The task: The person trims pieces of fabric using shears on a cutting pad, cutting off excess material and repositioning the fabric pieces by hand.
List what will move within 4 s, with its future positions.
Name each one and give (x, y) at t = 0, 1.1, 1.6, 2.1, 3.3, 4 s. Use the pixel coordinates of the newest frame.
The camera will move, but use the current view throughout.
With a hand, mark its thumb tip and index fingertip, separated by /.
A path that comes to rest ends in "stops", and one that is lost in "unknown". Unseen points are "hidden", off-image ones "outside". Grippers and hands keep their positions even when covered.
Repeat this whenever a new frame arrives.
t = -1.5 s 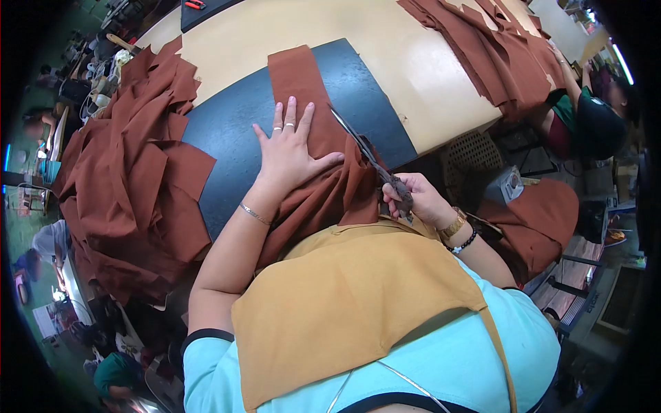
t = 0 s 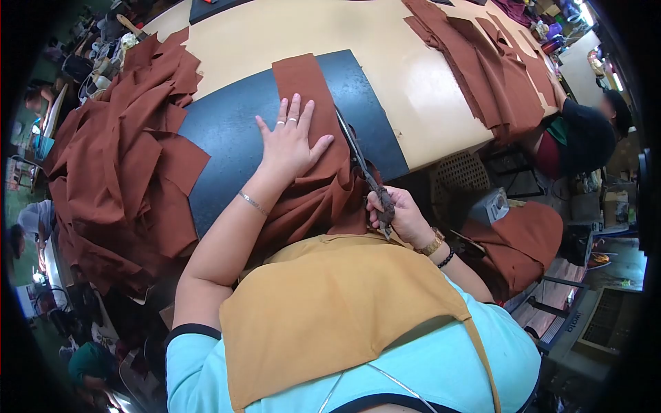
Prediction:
large shears with wrapped handles: (368, 176) (369, 173) (362, 169) (395, 165) (401, 170) (399, 171)
rust-brown fabric piece: (320, 173) (325, 180) (324, 177) (312, 199) hidden (319, 201)
left hand: (328, 138)/(308, 102) (336, 153)/(316, 117) (334, 135)/(317, 108) (313, 143)/(327, 119) unknown
right hand: (372, 193)/(371, 206) (379, 187)/(374, 205) (369, 188)/(365, 200) (420, 172)/(408, 197) (409, 184)/(412, 193) (407, 185)/(411, 194)

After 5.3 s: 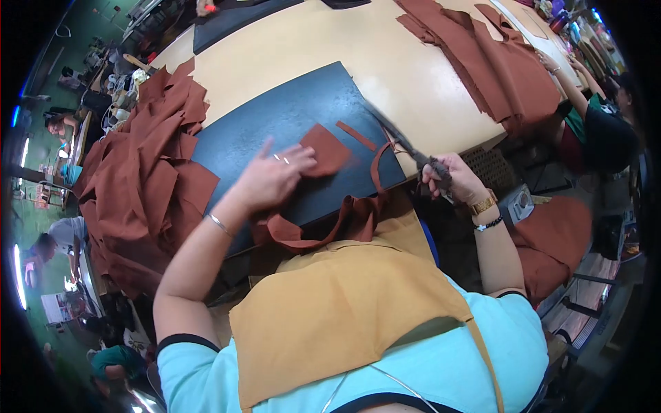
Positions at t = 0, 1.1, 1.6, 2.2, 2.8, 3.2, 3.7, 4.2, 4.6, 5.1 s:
large shears with wrapped handles: (415, 155) (459, 100) stops
rust-brown fabric piece: (322, 212) (322, 151) (152, 136) (149, 160) hidden hidden hidden hidden hidden hidden
left hand: (292, 177)/(311, 163) (276, 161)/(273, 145) (92, 162)/(91, 156) (175, 184)/(165, 173) (288, 151)/(279, 124) (284, 154)/(279, 129) (284, 153)/(279, 129) (289, 157)/(280, 130) (274, 151)/(258, 123) (187, 135)/(182, 130)
right hand: (424, 169)/(423, 176) (372, 131)/(374, 106) (313, 154)/(325, 111) (271, 124)/(282, 91) (430, 226)/(431, 217) (507, 239)/(517, 232) (545, 231)/(546, 231) (526, 210)/(530, 209) (462, 132)/(472, 118) (510, 179)/(517, 173)

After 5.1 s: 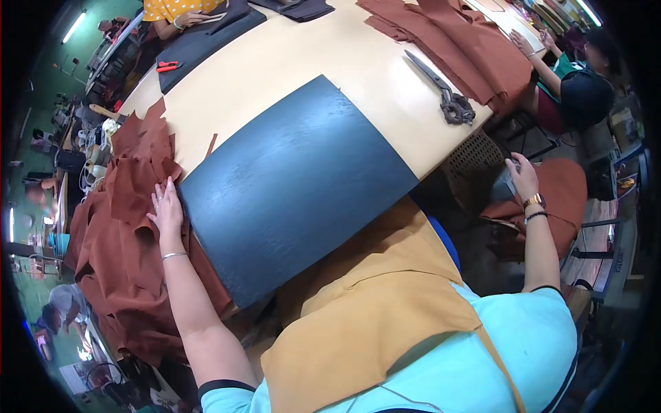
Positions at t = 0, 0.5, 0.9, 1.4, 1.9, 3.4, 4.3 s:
rust-brown fabric piece: (558, 196) (558, 196) (558, 196) (558, 196) (558, 196) (545, 117) (284, 178)
left hand: (173, 181)/(166, 177) (288, 154)/(267, 135) (288, 154)/(267, 136) (285, 156)/(268, 137) (284, 156)/(268, 137) (283, 155)/(264, 137) (245, 189)/(223, 171)
right hand: (507, 157)/(512, 149) (349, 89)/(346, 85) (339, 87)/(335, 81) (447, 150)/(445, 148) (486, 212)/(482, 207) (501, 63)/(497, 57) (366, 155)/(357, 149)

